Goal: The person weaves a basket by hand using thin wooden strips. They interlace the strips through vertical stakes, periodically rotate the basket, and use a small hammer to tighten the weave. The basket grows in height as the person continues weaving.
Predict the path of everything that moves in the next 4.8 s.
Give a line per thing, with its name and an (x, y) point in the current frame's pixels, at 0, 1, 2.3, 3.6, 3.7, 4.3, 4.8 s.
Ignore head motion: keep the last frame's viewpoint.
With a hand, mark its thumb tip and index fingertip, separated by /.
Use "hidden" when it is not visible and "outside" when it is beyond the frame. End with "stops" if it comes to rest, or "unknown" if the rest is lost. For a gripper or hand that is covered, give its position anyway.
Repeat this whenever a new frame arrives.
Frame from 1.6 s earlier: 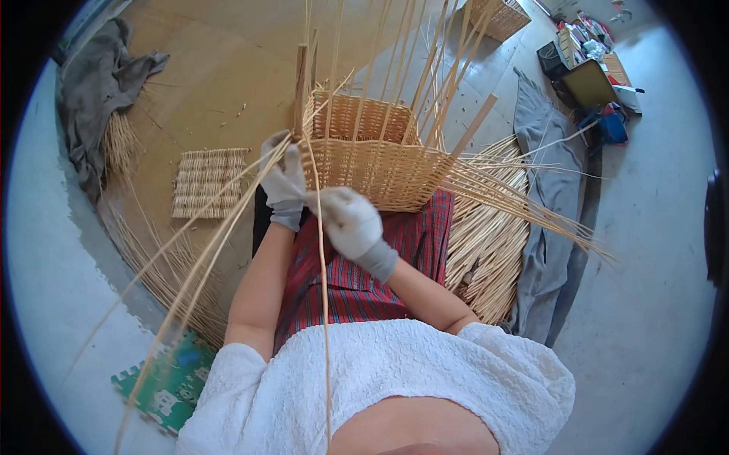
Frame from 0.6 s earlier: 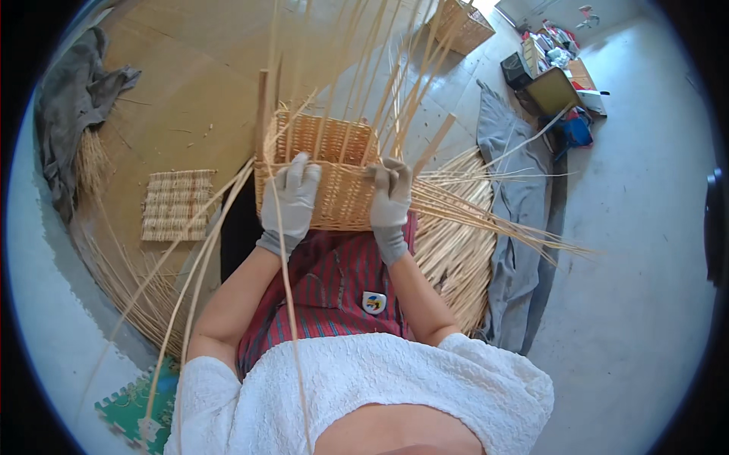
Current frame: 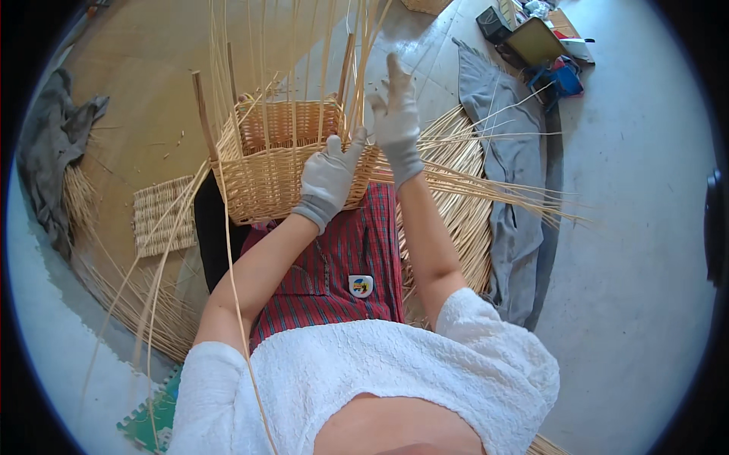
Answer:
left hand: (338, 166)/(358, 130) (364, 110)/(374, 72) (229, 173)/(232, 152) (278, 144)/(270, 149) (286, 143)/(282, 149) (291, 131)/(282, 139) (291, 151)/(271, 127)
right hand: (386, 96)/(394, 71) (366, 133)/(382, 131) (260, 217)/(256, 209) (294, 105)/(294, 70) (317, 121)/(325, 84) (346, 138)/(345, 120) (344, 125)/(332, 125)

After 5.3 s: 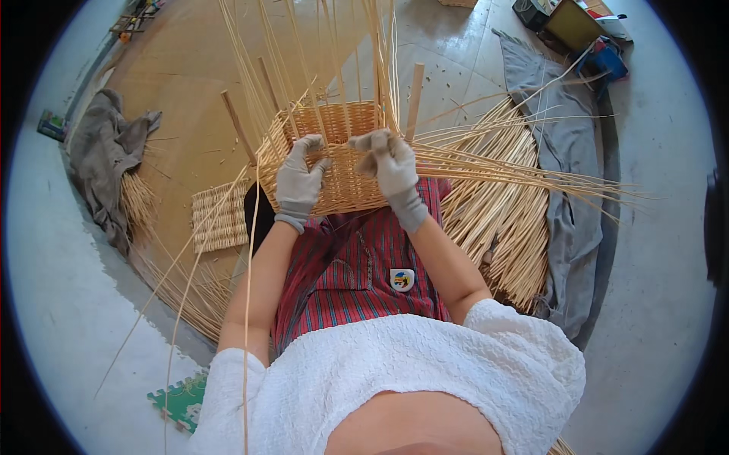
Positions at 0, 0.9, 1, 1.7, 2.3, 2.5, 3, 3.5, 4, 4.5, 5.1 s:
left hand: (328, 161)/(318, 137) (365, 127)/(363, 131) (366, 128)/(363, 133) (282, 184)/(263, 163) (278, 188)/(263, 168) (279, 186)/(259, 167) (294, 146)/(286, 131) (343, 169)/(342, 134) (380, 164)/(403, 131) (269, 177)/(262, 170) (278, 159)/(275, 148)
right hand: (374, 136)/(362, 144) (387, 109)/(391, 86) (385, 104)/(388, 78) (254, 106)/(295, 94) (259, 105)/(268, 83) (312, 124)/(299, 132) (309, 110)/(300, 95) (356, 102)/(349, 73) (426, 92)/(438, 59) (357, 165)/(350, 146) (309, 137)/(300, 118)

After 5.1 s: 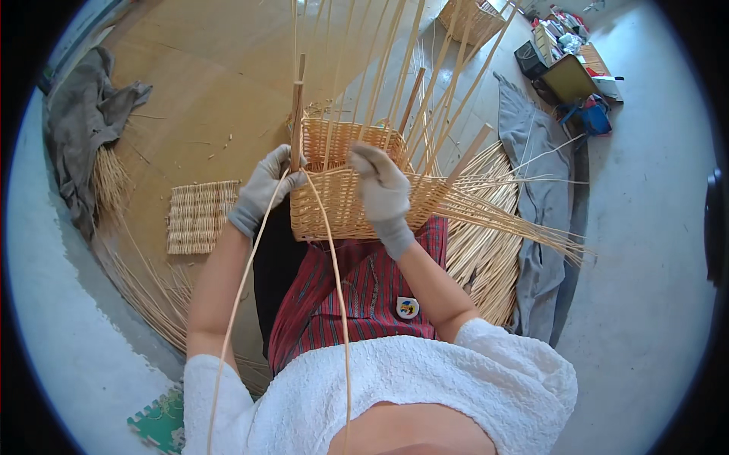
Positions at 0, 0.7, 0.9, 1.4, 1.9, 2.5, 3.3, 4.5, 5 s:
left hand: (307, 174)/(305, 162) (347, 199)/(357, 164) (364, 190)/(383, 160) (385, 198)/(392, 172) (303, 178)/(289, 165) (283, 181)/(267, 158) (308, 175)/(303, 157) (324, 159)/(313, 146) (350, 173)/(352, 143)
right hand: (356, 162)/(352, 140) (393, 136)/(399, 110) (419, 184)/(433, 163) (466, 215)/(484, 196) (318, 260)/(320, 240) (214, 240)/(209, 236) (300, 64)/(300, 57) (406, 174)/(395, 168) (406, 173)/(411, 159)

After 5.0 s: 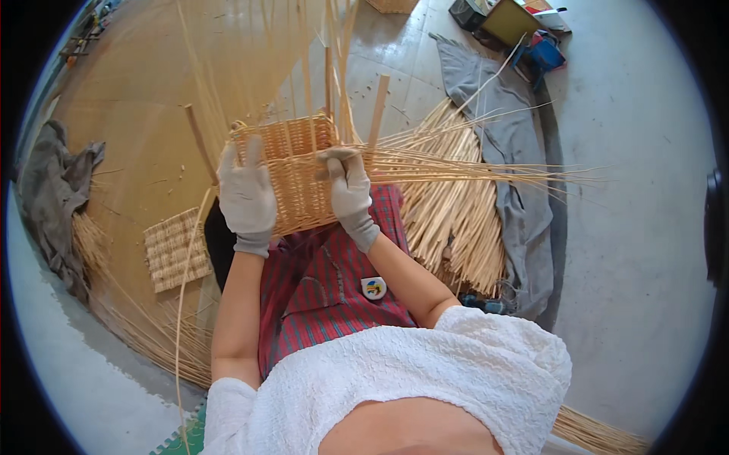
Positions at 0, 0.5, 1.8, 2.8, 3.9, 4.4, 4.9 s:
left hand: (274, 168)/(266, 140) (305, 186)/(298, 154) (237, 170)/(231, 165) (280, 183)/(279, 153) (327, 165)/(322, 133) (311, 173)/(319, 139) (342, 144)/(343, 128)
right hand: (328, 152)/(328, 136) (364, 194)/(361, 167) (280, 168)/(272, 123) (401, 165)/(401, 141) (342, 143)/(343, 127) (381, 152)/(375, 118) (391, 220)/(389, 204)

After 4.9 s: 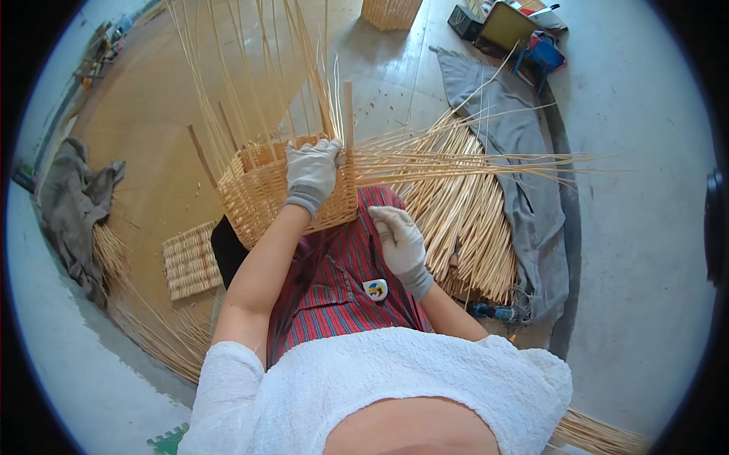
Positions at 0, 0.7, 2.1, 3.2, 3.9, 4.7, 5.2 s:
unfinished wicker basket with upright stakes: (287, 189) (292, 189) (286, 188) (276, 188) (269, 134) (316, 164) (320, 169)
small white tape measure: (376, 289) (371, 294) (368, 79) (372, 296) stops
left hand: (335, 156)/(335, 141) (282, 157)/(270, 142) (186, 120)/(186, 121) (332, 131)/(329, 120) (153, 89)/(161, 66) (235, 111)/(246, 121) (234, 123)/(244, 127)
right hand: (381, 222)/(376, 206) (360, 280)/(349, 262) (359, 79)/(367, 79) (364, 275)/(356, 256) (324, 42)/(322, 58) (377, 109)/(356, 121) (390, 112)/(362, 128)

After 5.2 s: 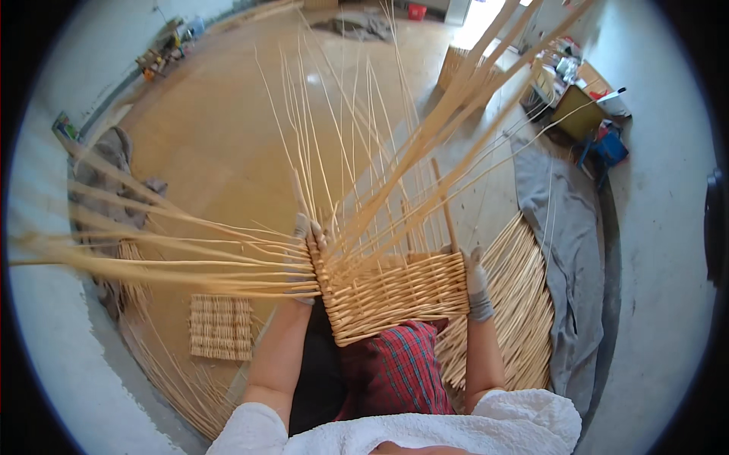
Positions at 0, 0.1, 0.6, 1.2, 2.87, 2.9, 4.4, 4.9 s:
unfinished wicker basket with upright stakes: (390, 291) (388, 281) (346, 305) (348, 319) (352, 343) (360, 336) (358, 304) (360, 312)
left hand: (301, 222)/(312, 230) (305, 216)/(316, 225) (205, 257)/(234, 265) (226, 320)/(245, 302) (264, 435)/(238, 407) (257, 434)/(238, 409) (334, 341)/(324, 333) (340, 342)/(331, 335)
right hand: (479, 244)/(443, 249) (464, 235)/(440, 242) (440, 285)/(428, 281) (432, 324)/(417, 320) outside (326, 429)/(310, 429) (338, 290)/(327, 262) (364, 293)/(358, 274)

